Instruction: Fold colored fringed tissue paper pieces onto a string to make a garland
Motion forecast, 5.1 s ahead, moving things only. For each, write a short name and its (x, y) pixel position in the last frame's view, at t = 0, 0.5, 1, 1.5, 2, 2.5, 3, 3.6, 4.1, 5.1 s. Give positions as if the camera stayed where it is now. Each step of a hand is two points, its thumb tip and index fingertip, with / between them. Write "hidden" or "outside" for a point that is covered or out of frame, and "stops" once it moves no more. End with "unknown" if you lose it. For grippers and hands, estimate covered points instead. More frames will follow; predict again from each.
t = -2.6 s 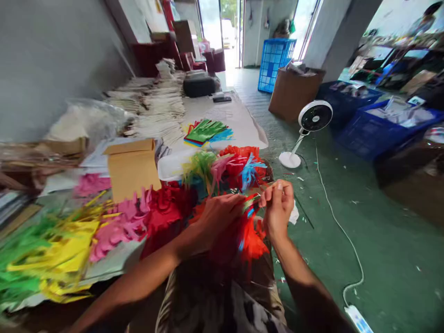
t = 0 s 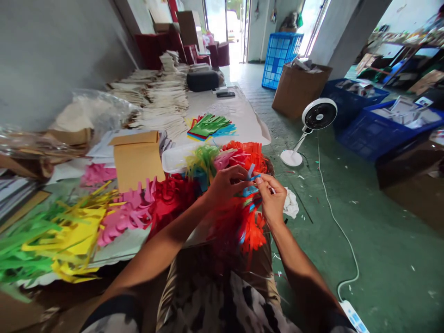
blue fringed tissue piece: (251, 182) (249, 181) (248, 182) (247, 181) (250, 182) (247, 180) (246, 180) (252, 178) (240, 183) (233, 193)
left hand: (255, 185)/(247, 180) (254, 185)/(246, 181) (251, 184)/(246, 181) (249, 175)/(245, 179) (256, 189)/(251, 186) (251, 179)/(245, 181) (249, 174)/(246, 179) (251, 184)/(251, 188) (248, 198)/(243, 202) (243, 171)/(243, 174)
right hand: (257, 178)/(254, 176) (254, 179)/(251, 178) (256, 178)/(254, 182) (259, 179)/(257, 178) (256, 187)/(255, 179) (253, 180)/(253, 186) (257, 177)/(255, 184) (256, 181)/(255, 175) (262, 177)/(258, 181) (256, 179)/(255, 189)

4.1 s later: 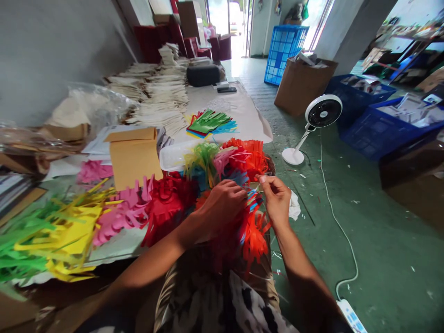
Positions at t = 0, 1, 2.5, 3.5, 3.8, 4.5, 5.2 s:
multicolored tissue garland on a string: (243, 227) (238, 218) (239, 225) stops
blue fringed tissue piece: (240, 183) (232, 194) hidden hidden hidden hidden hidden
red fringed tissue piece: (239, 164) (242, 163) (246, 183) (242, 183) stops
left hand: (248, 199)/(243, 203) (244, 170)/(243, 174) (254, 180)/(250, 178) (246, 171)/(242, 171) (247, 172)/(244, 173) (245, 171)/(242, 171) (249, 177)/(244, 175)
right hand: (263, 178)/(259, 181) (257, 179)/(256, 190) (255, 175)/(255, 180) stops

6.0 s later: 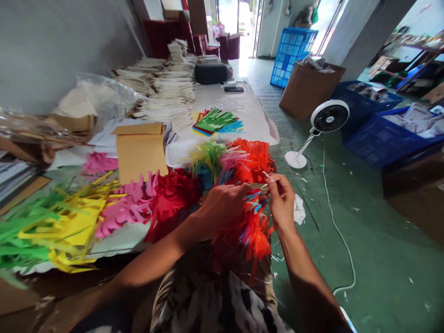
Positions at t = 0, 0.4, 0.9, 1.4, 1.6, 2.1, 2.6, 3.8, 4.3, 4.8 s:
multicolored tissue garland on a string: (244, 227) (241, 225) (238, 223) (238, 217) (238, 216) (241, 219) (241, 219) stops
pink fringed tissue piece: (231, 162) (231, 162) (232, 155) (229, 154) (225, 151) (250, 171) (250, 174) (242, 179) (246, 177) (247, 178)
left hand: (247, 198)/(249, 192) (238, 190)/(237, 192) (231, 171)/(233, 174) (226, 154)/(226, 156) (228, 155)/(224, 152) (249, 174)/(249, 174) (248, 178)/(248, 182) (249, 179)/(248, 178) (251, 171)/(246, 173) (254, 176)/(248, 175)
right hand: (271, 177)/(268, 181) (262, 178)/(258, 186) (256, 180)/(252, 190) (261, 178)/(258, 186) (263, 177)/(259, 184) (257, 175)/(255, 171) (254, 176)/(252, 177) (251, 179)/(257, 186) (259, 176)/(255, 186) (257, 175)/(254, 186)

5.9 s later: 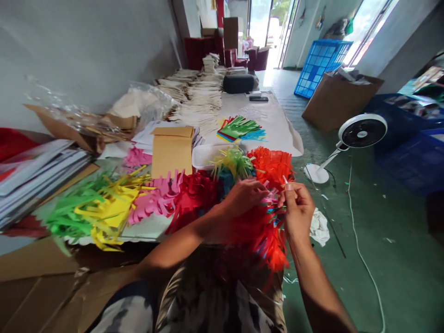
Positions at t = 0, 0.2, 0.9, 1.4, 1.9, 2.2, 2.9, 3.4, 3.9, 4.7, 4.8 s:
pink fringed tissue piece: (267, 194) (256, 192) (256, 190) (258, 190) (260, 190) (267, 196) stops
yellow fringed tissue piece: (228, 162) (230, 158) (225, 160) (230, 162) (249, 159) (279, 177) (282, 184) (278, 183) (278, 184) (279, 180) (282, 183)
left hand: (266, 192)/(264, 193) (243, 171)/(241, 172) (222, 170)/(221, 171) (238, 179)/(239, 182) (253, 142)/(252, 149) (276, 179)/(273, 183) (277, 189)/(276, 191) (272, 184)/(270, 194) (273, 182)/(270, 185) (275, 183)/(271, 183) (275, 188)/(273, 188)
right hand: (289, 186)/(284, 189) (286, 187)/(281, 190) (281, 189)/(276, 194) (282, 189)/(277, 195) (285, 188)/(279, 193) (282, 182)/(282, 182) (279, 187)/(276, 188) (277, 186)/(274, 187) (275, 187)/(279, 193) (285, 185)/(280, 192) (284, 187)/(280, 189)

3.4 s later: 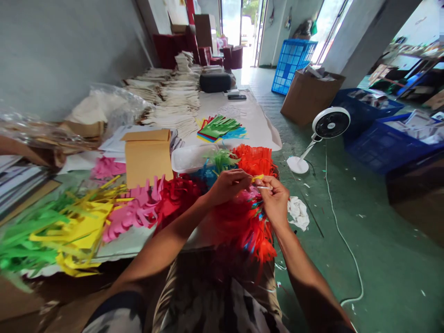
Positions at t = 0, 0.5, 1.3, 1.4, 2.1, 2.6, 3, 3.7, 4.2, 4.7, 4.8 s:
yellow fringed tissue piece: (257, 179) (258, 179) (258, 175) (261, 178) (255, 189) (233, 186) (235, 181) (229, 177) (230, 175) stops
green fringed tissue piece: (222, 162) (222, 162) (222, 162) (222, 162) (222, 162) (225, 161) (218, 141) (273, 188) (266, 186) (258, 186) (257, 183)
left hand: (253, 180)/(252, 189) (253, 178)/(251, 181) (255, 178)/(252, 179) (256, 183)/(254, 184) (251, 187)/(254, 189) (219, 171)/(223, 172) (230, 142)/(229, 140) (267, 192)/(263, 190) (264, 188)/(257, 184) (256, 186)/(255, 184) (254, 185)/(255, 185)
right hand: (257, 181)/(256, 183) (256, 182)/(260, 187) (264, 179)/(261, 186) (264, 181)/(261, 184) (280, 177)/(277, 179) (279, 177)/(279, 182) (277, 179)/(276, 184) (271, 181)/(269, 185) (267, 181)/(265, 187) (263, 183)/(262, 191) (262, 185)/(261, 192)

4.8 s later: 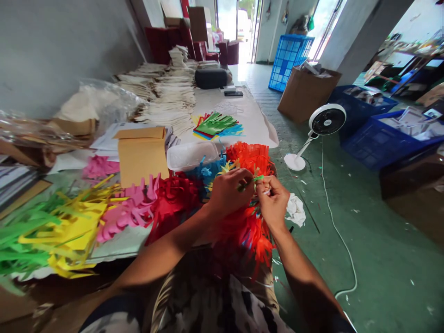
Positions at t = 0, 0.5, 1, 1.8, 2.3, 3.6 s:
left hand: (251, 183)/(252, 182) (257, 179)/(253, 170) (256, 175)/(249, 166) (259, 178)/(250, 170) (252, 186)/(254, 184) (276, 237)/(266, 214)
right hand: (259, 182)/(257, 189) (261, 183)/(262, 190) (273, 177)/(264, 174) (269, 179)/(269, 165) (261, 178)/(256, 181) (277, 149)/(271, 161)

